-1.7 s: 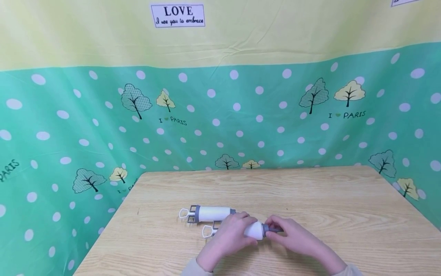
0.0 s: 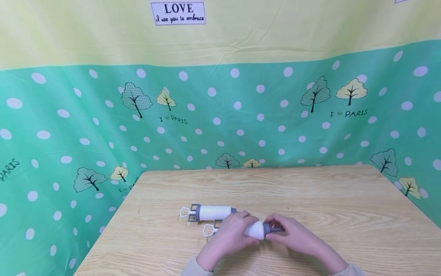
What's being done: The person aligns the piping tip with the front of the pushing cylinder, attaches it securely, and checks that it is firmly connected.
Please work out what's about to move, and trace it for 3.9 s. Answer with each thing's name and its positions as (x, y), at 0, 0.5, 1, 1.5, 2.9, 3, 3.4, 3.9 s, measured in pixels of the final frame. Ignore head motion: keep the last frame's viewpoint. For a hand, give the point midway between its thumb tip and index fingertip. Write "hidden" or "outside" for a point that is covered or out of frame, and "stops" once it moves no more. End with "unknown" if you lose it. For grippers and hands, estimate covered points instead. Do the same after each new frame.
white icing syringe cylinder with plunger: (243, 230) (242, 230) (242, 230) (242, 230) (243, 229) (244, 229) (244, 233) (245, 239)
grey piping tip with screw collar: (270, 229) (270, 229) (269, 230) (269, 229) (270, 227) (271, 227) (271, 232) (273, 238)
right hand: (264, 232) (265, 234) (265, 231) (263, 230) (264, 230) (264, 231) (265, 235) (266, 242)

